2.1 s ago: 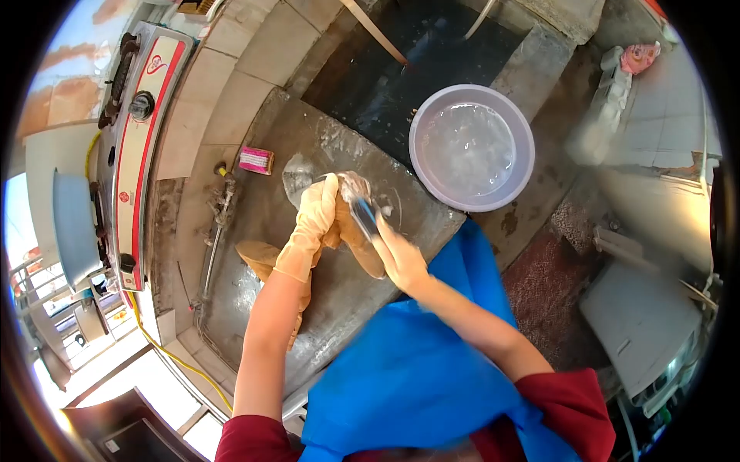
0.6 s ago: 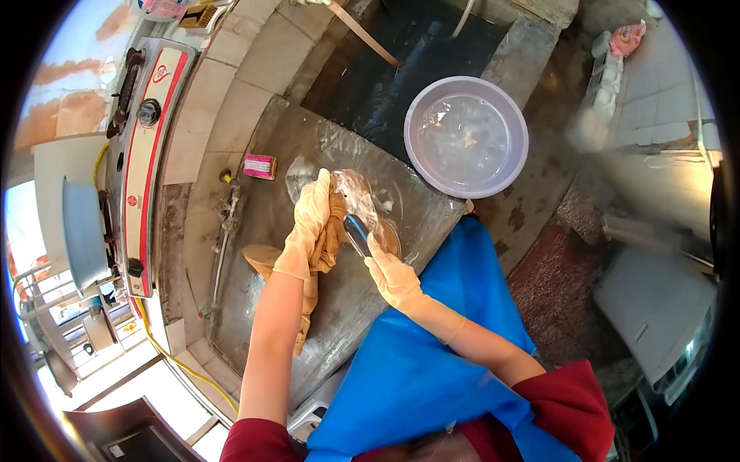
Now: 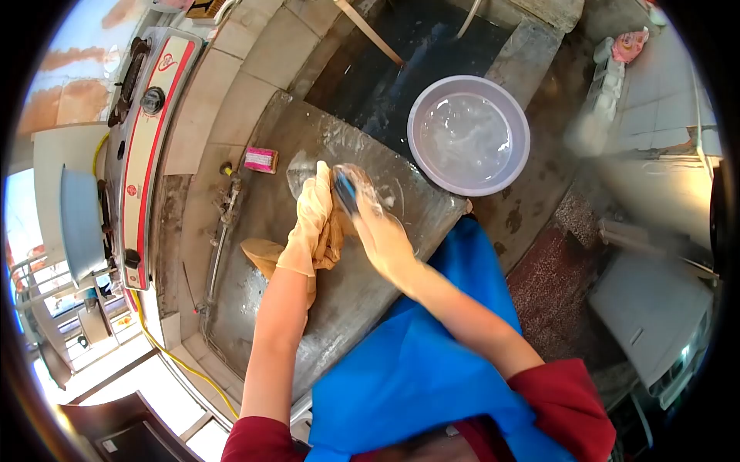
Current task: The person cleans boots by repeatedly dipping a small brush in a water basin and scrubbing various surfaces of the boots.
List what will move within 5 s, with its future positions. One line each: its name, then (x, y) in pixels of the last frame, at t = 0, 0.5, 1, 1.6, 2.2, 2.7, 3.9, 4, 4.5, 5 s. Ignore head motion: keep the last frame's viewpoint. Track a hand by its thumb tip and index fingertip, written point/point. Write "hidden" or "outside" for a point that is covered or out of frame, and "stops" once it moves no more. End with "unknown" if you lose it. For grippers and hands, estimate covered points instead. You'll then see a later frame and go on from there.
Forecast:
tan cutout suede boot: (339, 219) (341, 218) (324, 199) (320, 189) (303, 186) (309, 197) (285, 208) (280, 208) (287, 207) (237, 219)
blue-handled scrub brush: (347, 194) (355, 212) (426, 129) (449, 141) (334, 208) (325, 177) (368, 258) stops
left hand: (322, 168)/(325, 177) (326, 179)/(319, 159) (314, 192)/(317, 166) (324, 220)/(313, 216) (297, 196)/(312, 186) (330, 208)/(304, 198) (271, 186)/(253, 155) (278, 193)/(240, 168) (246, 232)/(256, 224) (202, 258)/(213, 253)
right hand: (358, 223)/(360, 195) (365, 238)/(367, 210) (434, 150)/(441, 129) (459, 164)/(463, 141) (346, 227)/(340, 195) (340, 198)/(338, 171) (293, 189)/(297, 161) (269, 193)/(275, 193) (275, 193)/(280, 176) (225, 170)/(230, 166)

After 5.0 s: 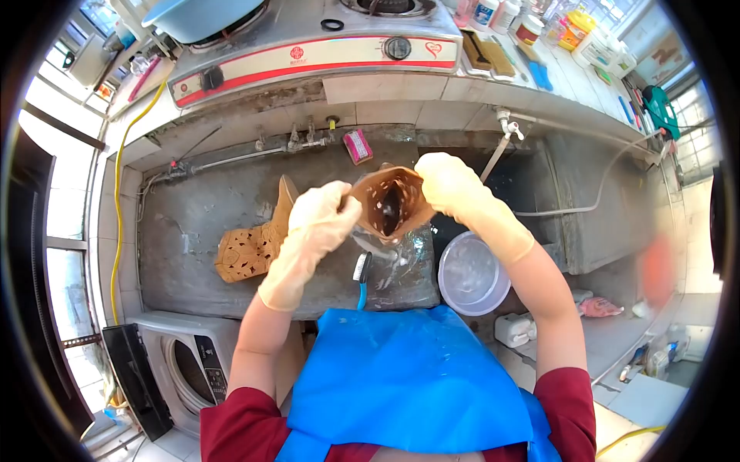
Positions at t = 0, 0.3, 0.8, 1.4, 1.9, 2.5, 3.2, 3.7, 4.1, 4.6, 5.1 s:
tan cutout suede boot: (388, 204) (398, 204) (416, 193) (429, 207) (416, 231) (327, 234) (187, 287) (190, 319) (196, 314) (255, 272) (234, 270)
tan cutout suede boot: (256, 243) (256, 243) (256, 243) (256, 243) (256, 243) (256, 243) (256, 243) (256, 243) (262, 217) (308, 233) (287, 241)
white perforated shoe insert: hidden hidden hidden hidden hidden (449, 260) (280, 194) (224, 191) stops
left hand: (353, 200)/(349, 199) (362, 210)/(362, 202) (394, 209)/(395, 205) (379, 223)/(381, 211) (306, 176)/(342, 171) (238, 182)/(266, 172) (150, 323)/(157, 298) (154, 348)/(160, 327) (144, 319)/(161, 300) (207, 240)/(214, 239) (254, 239)/(265, 235)
right hand: (431, 187)/(427, 184) (424, 184)/(429, 181) (405, 231)/(401, 226) (402, 244)/(402, 237) (408, 256)/(410, 246) (469, 279)/(463, 264) (269, 216)/(275, 200) (253, 276)/(248, 251) (242, 240)/(260, 238) (307, 265)/(310, 253) (301, 267)/(299, 252)

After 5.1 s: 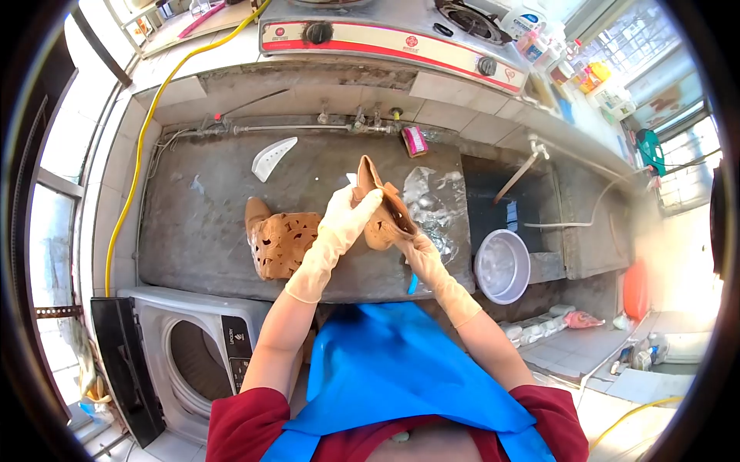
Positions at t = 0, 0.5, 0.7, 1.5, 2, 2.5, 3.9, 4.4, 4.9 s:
tan cutout suede boot: (383, 208) (399, 209) (397, 208) (380, 217) (379, 215) (430, 236) (426, 212) (353, 205) (121, 209)
left hand: (381, 192)/(380, 193) (410, 188)/(392, 199) (412, 196)/(399, 204) (425, 229)/(417, 238) (410, 231)/(406, 240) (365, 201)/(371, 212) (317, 153)/(340, 151) (230, 137)/(272, 125) (77, 285)/(85, 260)
right hand: (393, 235)/(389, 222) (429, 206)/(415, 205) (418, 215)/(408, 219) unknown

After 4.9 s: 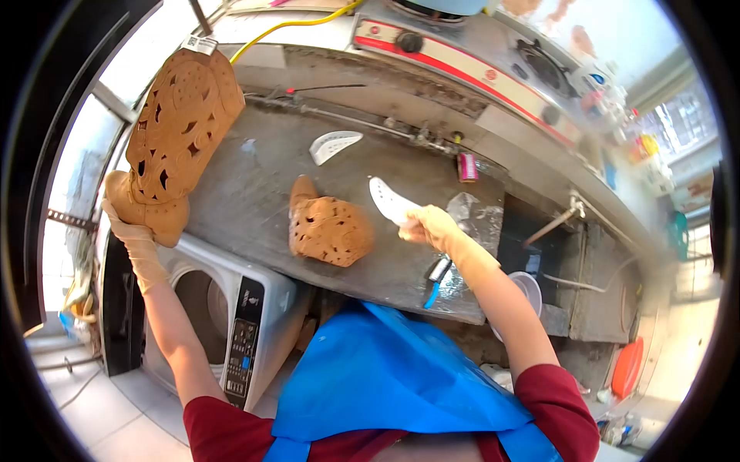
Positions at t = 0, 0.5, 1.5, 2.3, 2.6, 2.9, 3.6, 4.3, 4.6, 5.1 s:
tan cutout suede boot: (326, 226) (326, 226) (326, 226) (326, 226) (326, 226) (326, 226) (326, 226) (326, 226) (329, 233) (389, 223)
tan cutout suede boot: (176, 144) (291, 202) (498, 202) (469, 202) (447, 204) (451, 203) (451, 203) (386, 138) (368, 146) (368, 146)
blue-handled scrub brush: (436, 281) (436, 281) (436, 281) (444, 269) (442, 275) (478, 288) (474, 253) (481, 294) (477, 287) (488, 296)
white perforated shoe insert: (392, 202) (387, 195) (377, 180) (377, 180) (377, 180) (377, 180) (377, 180) (377, 180) (377, 180) hidden
left hand: (107, 200)/(122, 180) (216, 177)/(260, 163) (463, 244)/(463, 219) (494, 196)/(490, 159) (466, 187)/(451, 169) (467, 193)/(445, 173) (396, 258)/(387, 246) (395, 140)/(386, 138) (350, 219)/(333, 198) (410, 192)/(420, 187)
right hand: (406, 211)/(402, 217) (401, 236)/(393, 249) (499, 219)/(511, 210) (439, 286)/(452, 263) (446, 289)/(457, 280) (486, 290)/(480, 287) (474, 255)/(470, 255) (481, 294)/(479, 295) (479, 287)/(475, 289) (492, 296)/(485, 297)

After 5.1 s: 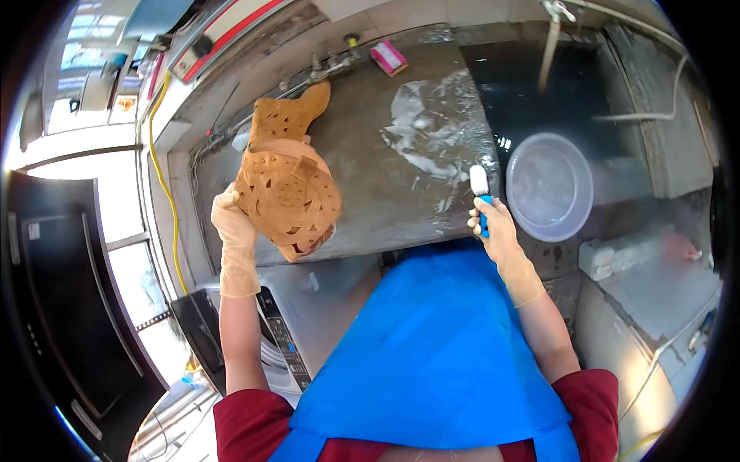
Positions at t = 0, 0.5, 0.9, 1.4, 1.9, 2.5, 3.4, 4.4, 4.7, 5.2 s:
tan cutout suede boot: (287, 199) (435, 129) (455, 137) (427, 128) (449, 127) (440, 129) (421, 139) (407, 148) stops
blue-handled scrub brush: (482, 196) (550, 199) (560, 195) (558, 185) (554, 184) (550, 183) (513, 155) (464, 156) (468, 146) (475, 141)
left hand: (235, 191)/(249, 173) (434, 71)/(442, 81) (480, 117)/(473, 95) (426, 61)/(433, 70) (459, 177)/(429, 125) (431, 177)/(409, 167) (448, 135)/(453, 113) (431, 132)/(431, 123) (430, 129)/(433, 120) (426, 127)/(428, 119)
right hand: (478, 199)/(477, 200) (544, 207)/(541, 208) (554, 202)/(547, 204) (552, 193)/(547, 194) (465, 187)/(476, 169) (544, 203)/(549, 189) (503, 169)/(502, 157) (442, 179)/(456, 161) (443, 168)/(459, 151) (453, 159)/(469, 147)

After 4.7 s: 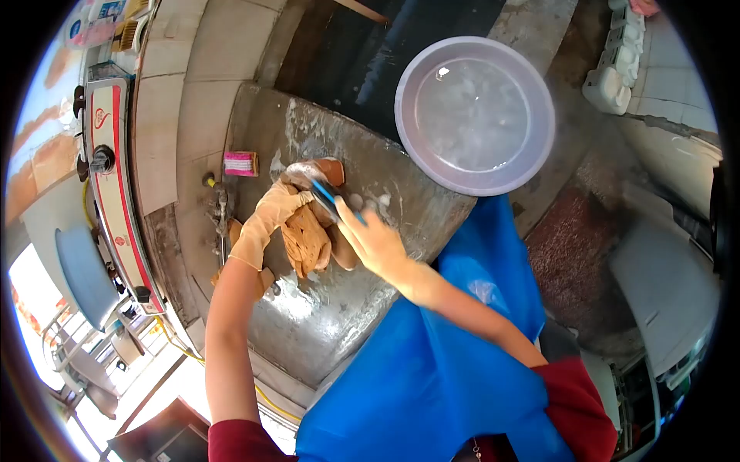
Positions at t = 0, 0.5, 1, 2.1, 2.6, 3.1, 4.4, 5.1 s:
tan cutout suede boot: (312, 225) (312, 225) (317, 225) (290, 251) (292, 220) (284, 220) (320, 228) (331, 228)
blue-handled scrub brush: (332, 200) (335, 188) (359, 255) (449, 126) (408, 174) (316, 240) (313, 222) (340, 209)
left hand: (313, 194)/(312, 178) (310, 196)/(308, 182) (313, 192)/(313, 180) (271, 247)/(297, 210) (298, 240)/(295, 242) (291, 227)/(303, 211) (290, 234)/(301, 213) (344, 233)/(334, 218)
right hand: (344, 230)/(339, 202) (343, 214)/(347, 183) (367, 274)/(371, 245) (461, 143)/(460, 117) (427, 198)/(428, 161) (337, 268)/(329, 238) (332, 251)/(328, 216) (366, 239)/(362, 205)

